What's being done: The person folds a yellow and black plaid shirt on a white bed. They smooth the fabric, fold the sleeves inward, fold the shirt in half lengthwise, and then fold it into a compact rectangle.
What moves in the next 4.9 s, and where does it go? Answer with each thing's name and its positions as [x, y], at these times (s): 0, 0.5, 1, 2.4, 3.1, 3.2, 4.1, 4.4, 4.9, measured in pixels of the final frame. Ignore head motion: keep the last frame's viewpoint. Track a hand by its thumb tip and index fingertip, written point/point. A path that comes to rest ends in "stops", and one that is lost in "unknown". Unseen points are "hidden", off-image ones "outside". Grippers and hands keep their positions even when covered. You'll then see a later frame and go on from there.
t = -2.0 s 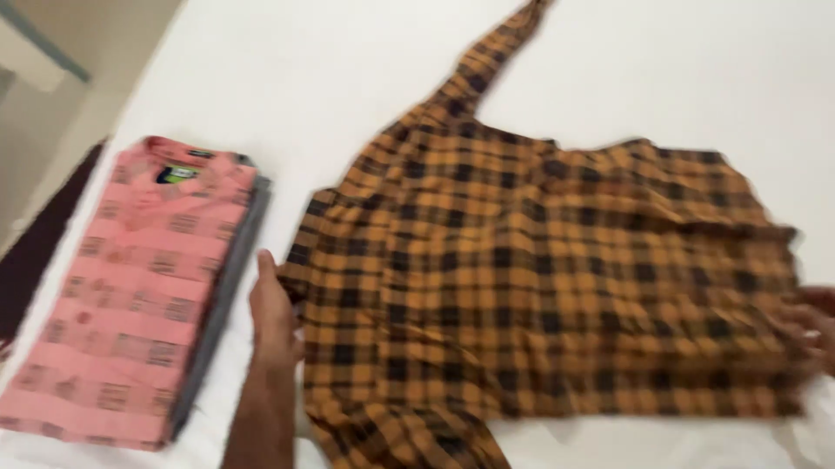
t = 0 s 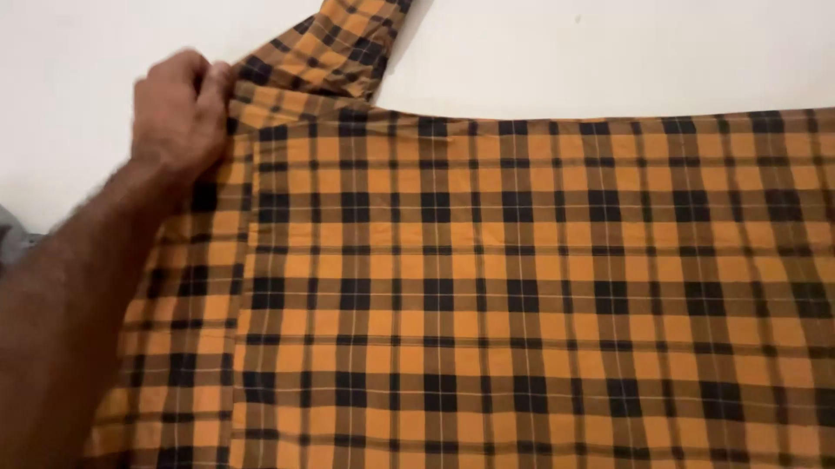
yellow and black plaid shirt: [496, 339] [504, 281] [500, 302] [509, 290] [509, 290] [509, 290] [509, 290] [509, 290] [504, 296]
left hand: [228, 67]/[224, 96] [222, 14]/outside [254, 438]/[186, 371] outside/[230, 419] [346, 338]/[316, 270] [356, 327]/[325, 258] [312, 123]/[286, 81] [288, 97]/[254, 54] [237, 95]/[226, 89]

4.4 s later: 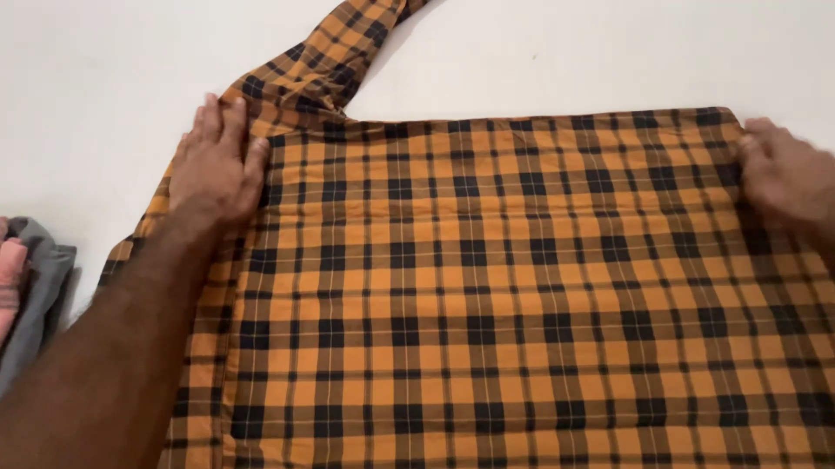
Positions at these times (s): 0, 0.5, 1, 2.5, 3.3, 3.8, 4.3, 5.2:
left hand: [261, 139]/[231, 99] [213, 136]/[203, 130] [323, 189]/[303, 138] [239, 412]/[167, 378] outside/[208, 422] outside/[135, 467] outside outside/[112, 462]
right hand: [742, 134]/[750, 133] [721, 127]/[742, 139] [554, 180]/[569, 128] [660, 344]/[727, 284] [690, 422]/[762, 362] [687, 425]/[745, 374] [733, 417]/[806, 385] [703, 417]/[756, 373]

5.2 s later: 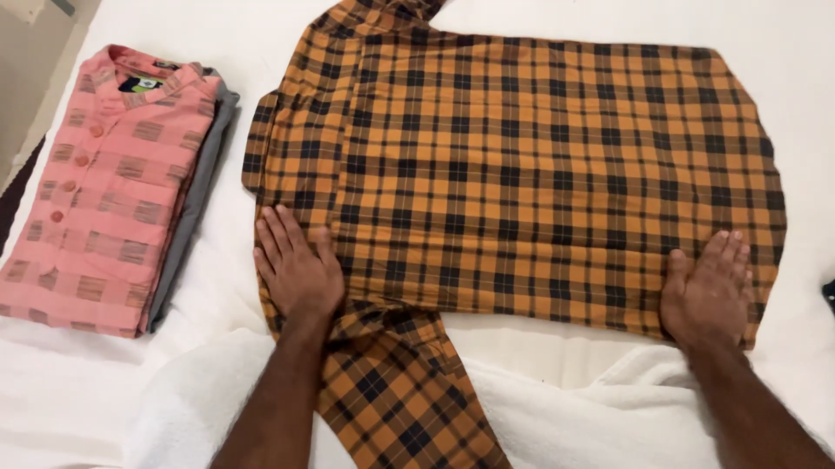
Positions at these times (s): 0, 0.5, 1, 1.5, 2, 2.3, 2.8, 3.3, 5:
left hand: [322, 228]/[274, 208] [321, 231]/[269, 210] [370, 223]/[343, 184] [347, 216]/[302, 186] [351, 202]/[313, 167] [330, 201]/[277, 179] [365, 191]/[346, 157] [389, 103]/[368, 77] [376, 41]/[346, 8]
right hand: [678, 250]/[729, 233] [705, 251]/[764, 240] [609, 254]/[648, 214] [693, 253]/[752, 234] [601, 243]/[635, 202] [649, 230]/[694, 206] [596, 189]/[633, 153] [599, 145]/[642, 110] [688, 106]/[718, 80]

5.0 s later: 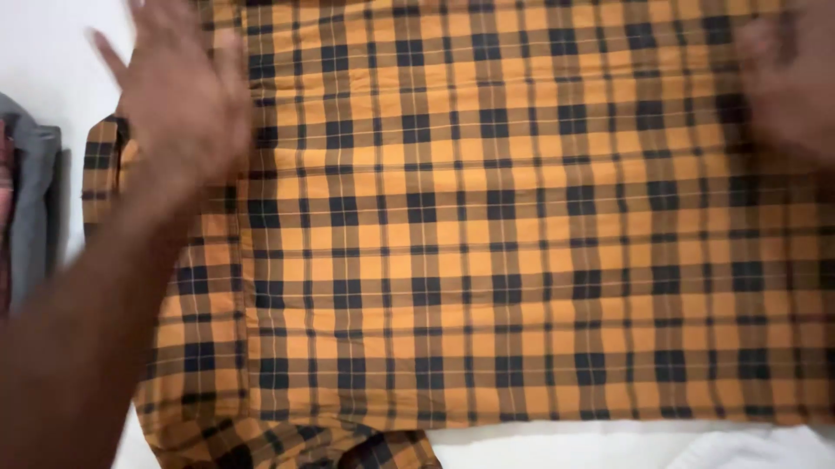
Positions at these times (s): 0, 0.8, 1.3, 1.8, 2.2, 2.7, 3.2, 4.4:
yellow and black plaid shirt: [483, 189] [483, 189] [483, 189] [483, 189] [483, 189] [483, 189] [463, 198] [467, 202]
left hand: [233, 27]/outside [286, 304]/[203, 274] [298, 341]/[223, 309] [238, 363]/[156, 346] [292, 356]/[226, 313] [240, 345]/[183, 308] [199, 391]/[173, 368] outside
right hand: [706, 64]/[745, 18] [681, 260]/[744, 210] [688, 303]/[750, 254] [730, 317]/[778, 271] [701, 322]/[754, 262] [732, 288]/[784, 247] [734, 317]/[765, 277] [757, 337]/[761, 318]

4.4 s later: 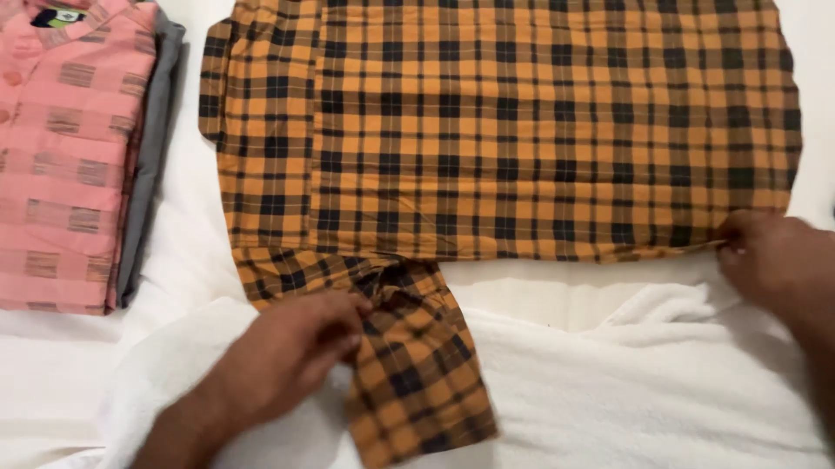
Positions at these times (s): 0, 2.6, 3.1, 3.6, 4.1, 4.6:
yellow and black plaid shirt: [496, 111] [509, 89] [509, 98] [502, 102] [497, 109] [497, 101]
left hand: [361, 343]/[365, 331] [252, 165]/[262, 184] [235, 160]/[241, 184] [260, 131]/[239, 129] [254, 102]/[242, 103] [263, 87]/[241, 84]
right hand: [719, 249]/[724, 238] [762, 218]/[774, 231] unknown

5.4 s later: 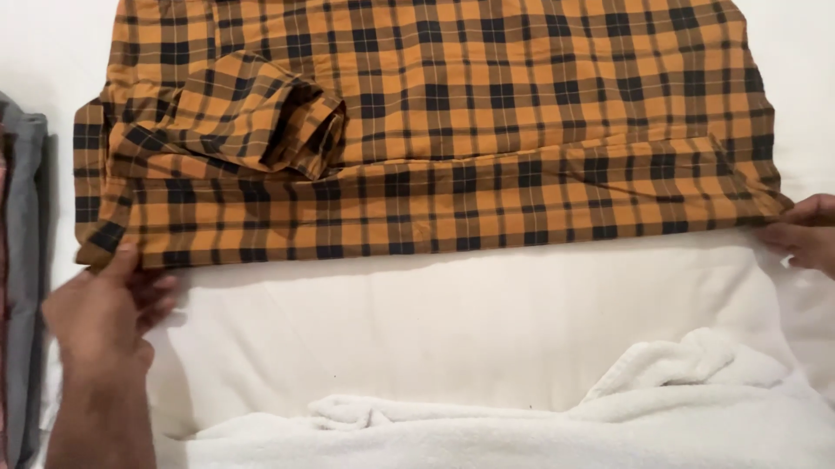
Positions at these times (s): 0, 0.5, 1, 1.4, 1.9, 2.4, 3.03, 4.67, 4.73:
yellow and black plaid shirt: [431, 120] [425, 127] [416, 127] [415, 130] [404, 158] [404, 161] [380, 162] stops
left hand: [128, 253]/[145, 263] [121, 250]/[135, 263] [99, 250]/[96, 258] [66, 263]/[28, 270] [172, 248]/[141, 223] [203, 248]/[114, 228] [219, 240]/[239, 230] [163, 252]/[184, 236] [163, 250]/[184, 233]
right hand: [763, 231]/[777, 231] [783, 214]/[780, 211] [746, 201]/[762, 180] [778, 222]/[779, 197] unknown

